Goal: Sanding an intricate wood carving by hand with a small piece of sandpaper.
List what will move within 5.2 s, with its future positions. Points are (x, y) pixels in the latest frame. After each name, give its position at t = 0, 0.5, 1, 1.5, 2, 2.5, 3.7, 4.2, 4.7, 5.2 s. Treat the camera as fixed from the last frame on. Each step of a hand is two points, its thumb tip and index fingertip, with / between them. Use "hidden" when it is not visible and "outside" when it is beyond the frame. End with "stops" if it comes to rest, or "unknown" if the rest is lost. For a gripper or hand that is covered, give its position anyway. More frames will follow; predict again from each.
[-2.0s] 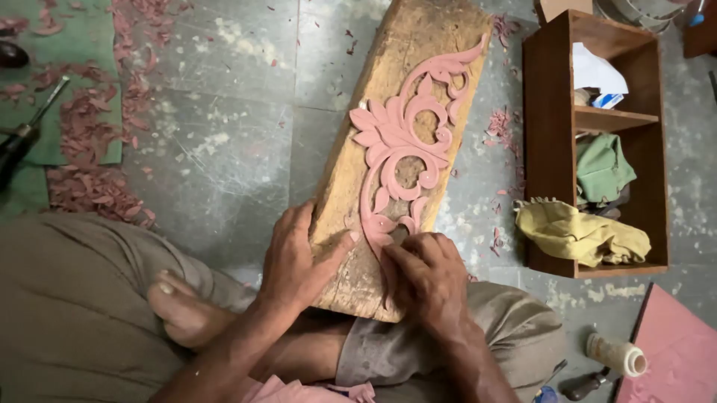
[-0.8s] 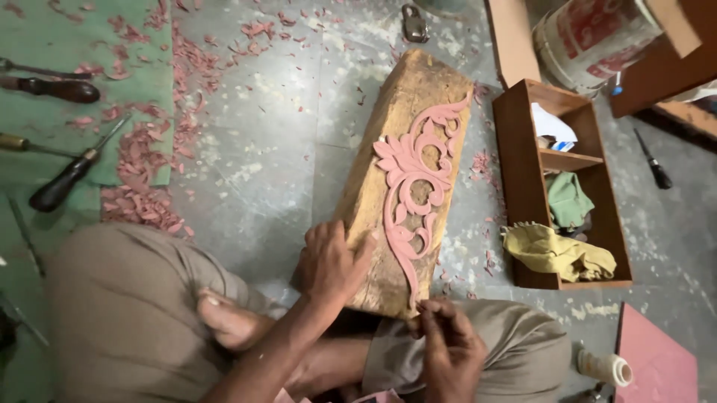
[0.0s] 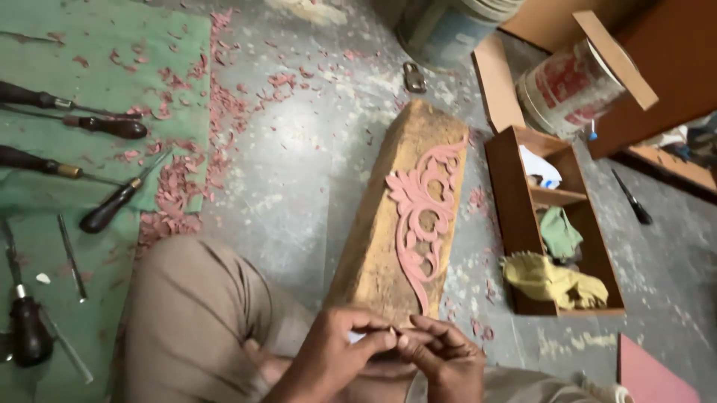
wooden block with pink floral carving: (403, 218) (403, 218) (403, 218) (403, 218) (403, 218) (403, 218) (379, 207) (367, 172) (360, 190) (385, 205)
small piece of sandpaper: (398, 332) (387, 322) (369, 308) (391, 275) hidden hidden hidden hidden hidden (422, 336)
left hand: (390, 338)/(390, 333) (378, 322)/(376, 313) (356, 292)/(359, 290) (348, 298)/(346, 277) (363, 321)/(353, 302) (356, 311)/(350, 292) (415, 78)/(409, 76) (333, 33)/(327, 33) (241, 135)/(226, 135) (375, 283)/(350, 215)
right hand: (407, 341)/(414, 322) (405, 333)/(403, 308) (377, 326)/(370, 317) (406, 264)/(404, 263) (379, 248)/(384, 242) (377, 255)/(384, 247) (405, 339)/(403, 342) (444, 250)/(442, 253) (500, 196)/(500, 201) (435, 323)/(429, 320)

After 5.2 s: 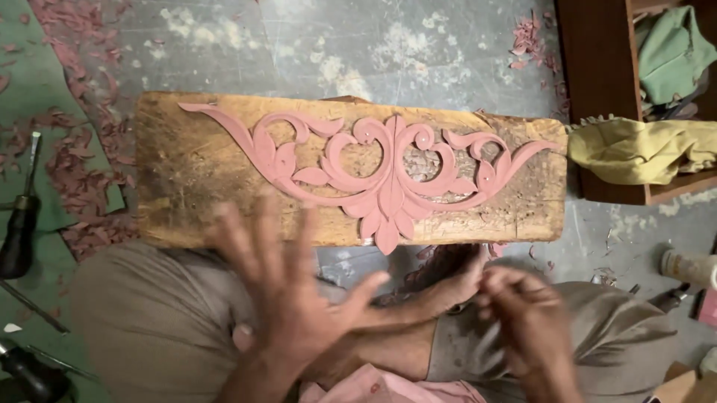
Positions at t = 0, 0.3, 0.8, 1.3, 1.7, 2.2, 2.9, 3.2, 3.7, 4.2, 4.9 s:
wooden block with pink floral carving: (352, 170) (352, 170) (352, 170) (360, 169) (351, 167) (344, 168) (346, 170) (341, 170) (342, 173) (336, 173) (347, 171)
small piece of sandpaper: (483, 293) (437, 265) (406, 243) (399, 235) (394, 233) (388, 233) (387, 235) (386, 235) (387, 236) (384, 234) (391, 234)
left hand: (386, 278)/(304, 208) (398, 259)/(352, 195) (218, 112)/(106, 27) (222, 82)/(139, 38) (214, 78)/(158, 54) (214, 73)/(180, 85) (215, 77)/(186, 90) (212, 75)/(184, 90) (219, 77)/(187, 87) (211, 75)/(180, 88) (212, 72)/(177, 84)
right hand: (502, 275)/(494, 271) (449, 273)/(447, 260) (410, 245)/(412, 238) (404, 244)/(415, 243) (402, 231)/(411, 233) (401, 224)/(409, 228) (394, 233)/(402, 234) (395, 227)/(395, 231) (402, 228)/(407, 228) (401, 226)/(406, 231) (398, 236)/(400, 239)

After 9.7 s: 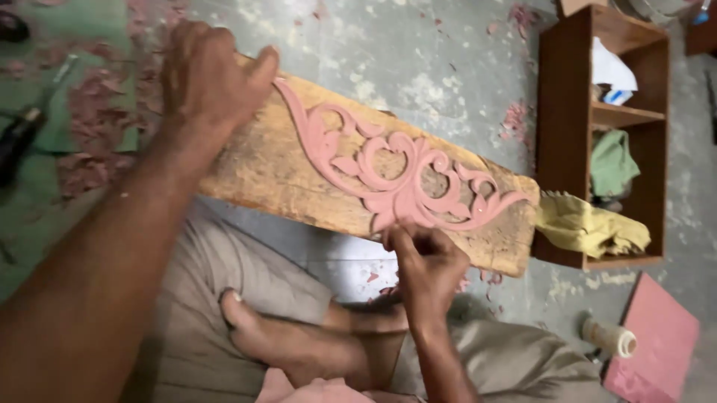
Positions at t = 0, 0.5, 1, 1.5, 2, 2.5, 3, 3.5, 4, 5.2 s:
small piece of sandpaper: (389, 238) (429, 282) (388, 328) (414, 238) (408, 221) (404, 214) (403, 209) (404, 214) (418, 234) (418, 219)
left hand: (269, 59)/(229, 58) (270, 109)/(260, 104) (389, 323)/(386, 316) (271, 131)/(257, 91) (260, 69)/(219, 59) (263, 63)/(223, 53) (262, 62)/(221, 55) (261, 66)/(217, 51) (259, 65)/(219, 55) (265, 62)/(227, 57)
right hand: (402, 233)/(399, 253) (443, 282)/(444, 283) (392, 330)/(383, 317) (428, 254)/(431, 241) (422, 257)/(410, 216) (420, 252)/(405, 219) (414, 254)/(404, 215) (417, 262)/(403, 229) (433, 272)/(426, 232) (431, 245)/(417, 216)

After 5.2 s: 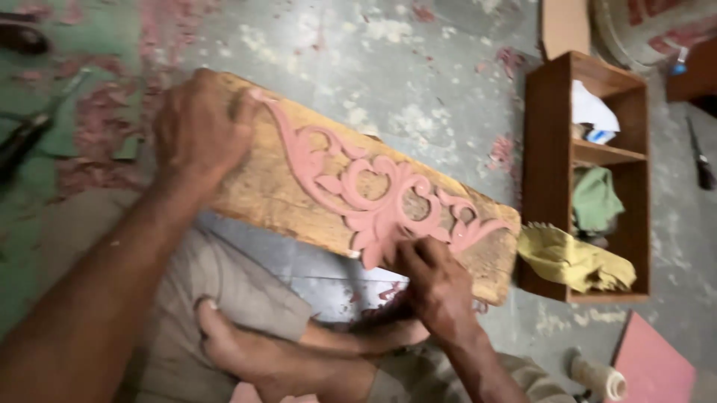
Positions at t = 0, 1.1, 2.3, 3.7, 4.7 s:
wooden block with pink floral carving: (356, 190) (358, 192) (379, 208) (378, 216) (374, 220)
small piece of sandpaper: (397, 244) (393, 244) (481, 239) (412, 246) (409, 246)
left hand: (247, 93)/(211, 89) (250, 92)/(213, 85) (245, 173)/(218, 157) (255, 158)/(241, 168) (252, 154)/(240, 170)
right hand: (409, 270)/(394, 242) (415, 275)/(400, 245) (479, 238)/(481, 236) (402, 281)/(405, 241) (405, 279)/(405, 249)

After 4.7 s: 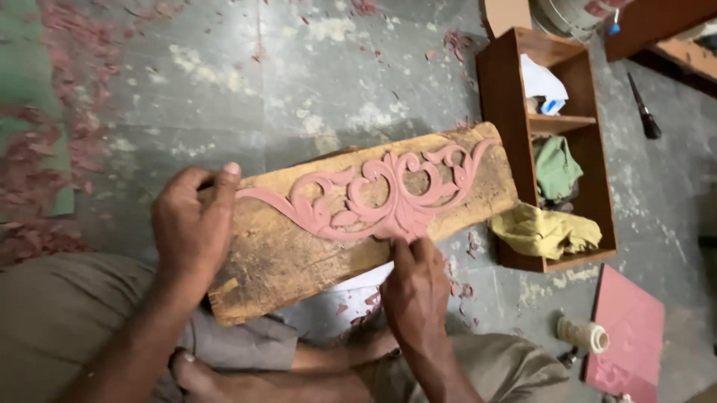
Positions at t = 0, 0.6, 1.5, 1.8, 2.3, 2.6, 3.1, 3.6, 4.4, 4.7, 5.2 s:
wooden block with pink floral carving: (363, 218) (365, 219) (365, 220) (359, 221) (361, 216) (362, 216) (363, 216) (360, 218) (376, 207) (380, 183) (381, 161)
left hand: (232, 169)/(220, 186) (232, 171)/(218, 181) (236, 171)/(221, 186) (236, 173)/(222, 189) (230, 168)/(215, 182) (233, 168)/(220, 185) (232, 165)/(219, 179) (234, 164)/(223, 182) (239, 159)/(226, 175) (240, 153)/(227, 163) (265, 163)/(229, 150)
right hand: (400, 272)/(397, 243) (400, 272)/(395, 245) (402, 268)/(395, 244) (398, 267)/(394, 244) (400, 265)/(391, 242) (400, 268)/(390, 238) (401, 265)/(393, 240) (401, 261)/(395, 239) (476, 238)/(479, 230) (489, 188)/(496, 182) (478, 157)/(492, 152)

